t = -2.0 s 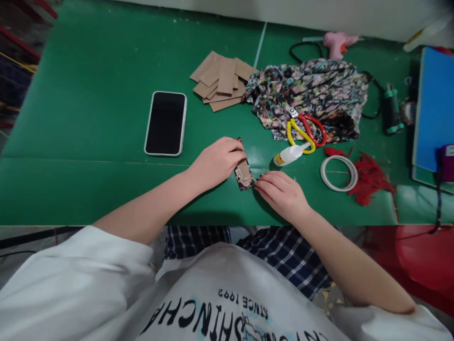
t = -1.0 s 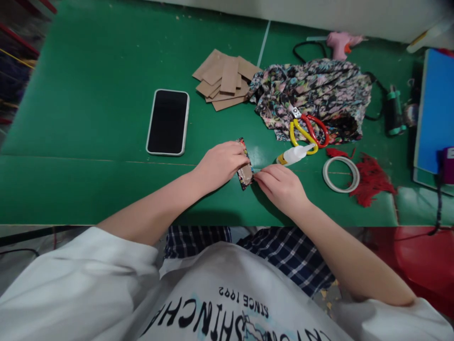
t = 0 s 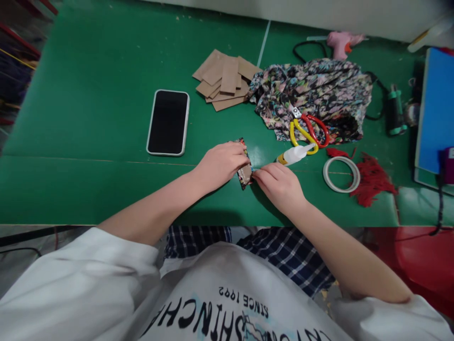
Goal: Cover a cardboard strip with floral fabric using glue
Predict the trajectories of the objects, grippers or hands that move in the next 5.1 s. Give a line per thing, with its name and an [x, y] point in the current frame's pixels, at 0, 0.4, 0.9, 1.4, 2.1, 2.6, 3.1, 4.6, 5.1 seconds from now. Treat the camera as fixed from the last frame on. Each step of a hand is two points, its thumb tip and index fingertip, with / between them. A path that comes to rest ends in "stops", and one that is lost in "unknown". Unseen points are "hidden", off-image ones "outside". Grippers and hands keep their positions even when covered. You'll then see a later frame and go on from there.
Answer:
right hand: [259, 176]/[255, 177] [263, 184]/[258, 180] [259, 180]/[253, 175] [260, 183]/[255, 177] [257, 184]/[253, 177] [252, 186]/[246, 184] [248, 184]/[247, 183] stops

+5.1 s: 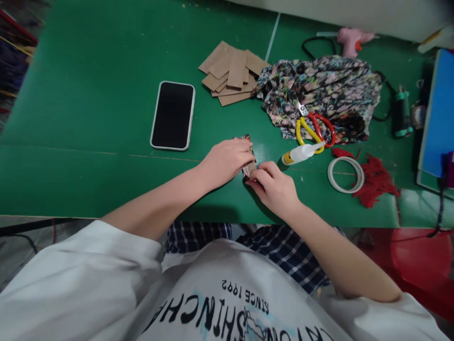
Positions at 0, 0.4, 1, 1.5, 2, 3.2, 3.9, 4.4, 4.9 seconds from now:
left hand: [253, 160]/[252, 161] [254, 159]/[252, 161] [253, 160]/[252, 161] [253, 160]/[252, 160] [235, 195]/[247, 186] [239, 188]/[251, 181] [242, 189]/[252, 180] stops
right hand: [251, 179]/[252, 178] [254, 184]/[248, 181] [255, 183]/[251, 178] [253, 179]/[253, 180] [254, 178]/[252, 177] [264, 187]/[257, 177] [263, 184]/[256, 174] [263, 180]/[256, 172] [267, 181]/[258, 173]

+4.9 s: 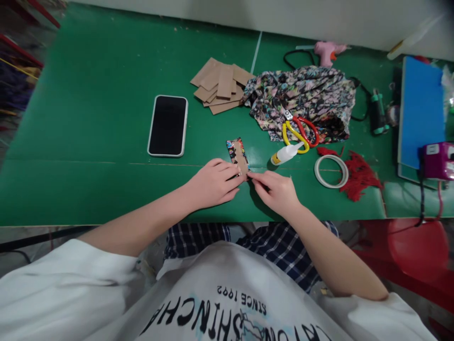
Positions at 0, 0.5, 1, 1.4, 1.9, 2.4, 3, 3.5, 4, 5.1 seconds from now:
left hand: [237, 189]/[245, 179] [237, 180]/[245, 174] [229, 181]/[239, 178] [229, 190]/[238, 185] [232, 187]/[241, 182] [234, 184]/[241, 183] [234, 177]/[241, 181] [246, 204]/[248, 180] [245, 184]/[247, 175] [224, 161]/[228, 141]
right hand: [257, 180]/[248, 174] [257, 177]/[248, 172] [257, 178]/[250, 170] [252, 189]/[240, 182] [247, 185]/[240, 182] [261, 182]/[246, 174] [259, 175]/[245, 177] [257, 185]/[247, 172] [263, 179]/[250, 171] [255, 184]/[242, 179]

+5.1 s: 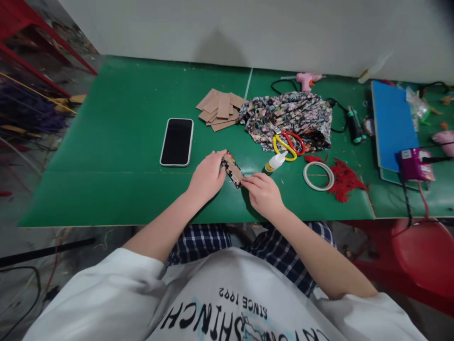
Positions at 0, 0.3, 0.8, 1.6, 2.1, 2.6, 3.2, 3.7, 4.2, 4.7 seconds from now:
cardboard strip wrapped in black floral fabric: [232, 170] [233, 170] [239, 179] [241, 179] [241, 179] [241, 178] [243, 177] [242, 180] stops
left hand: [225, 168]/[227, 152] [226, 168]/[227, 149] [222, 173]/[223, 155] [219, 203]/[226, 189] [223, 206]/[227, 188] [218, 189]/[220, 179] [225, 193]/[227, 181] [219, 184]/[225, 175] [219, 182]/[222, 172] [224, 174]/[227, 172]
right hand: [251, 188]/[240, 184] [251, 187]/[240, 185] [243, 203]/[232, 189] [273, 188]/[272, 189] [265, 187]/[262, 185] [280, 174]/[287, 163] [272, 173]/[282, 159] [260, 190]/[260, 181] [258, 194]/[257, 185] [243, 188]/[245, 174]

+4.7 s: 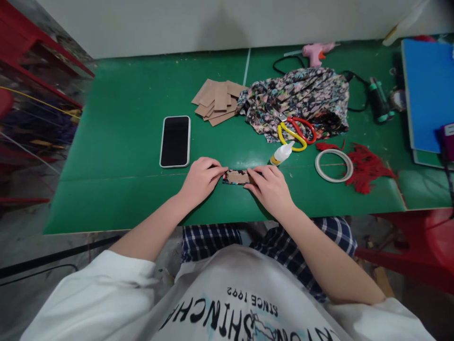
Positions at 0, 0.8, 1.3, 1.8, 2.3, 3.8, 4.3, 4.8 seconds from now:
left hand: [224, 172]/[228, 169] [220, 188]/[232, 170] [220, 181]/[229, 163] [222, 189]/[231, 169] [223, 187]/[231, 173] [220, 190]/[231, 181] [217, 194]/[229, 182] [212, 186]/[228, 181]

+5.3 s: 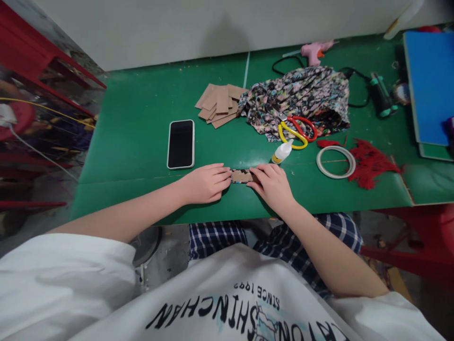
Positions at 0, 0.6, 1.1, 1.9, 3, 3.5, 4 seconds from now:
cardboard strip wrapped in black floral fabric: [245, 176] [245, 176] [247, 177] [244, 182] [252, 203] [260, 226] [253, 179]
left hand: [223, 191]/[231, 183] [231, 194]/[227, 171] [256, 204]/[244, 174] [225, 179]/[230, 174] [236, 206]/[235, 175] [221, 167]/[220, 173] [250, 177]/[259, 182]
right hand: [249, 184]/[250, 170] [248, 183]/[250, 169] [249, 183]/[250, 169] [251, 187]/[250, 173] [269, 218]/[261, 231] [270, 221]/[267, 220] [260, 179]/[259, 175]

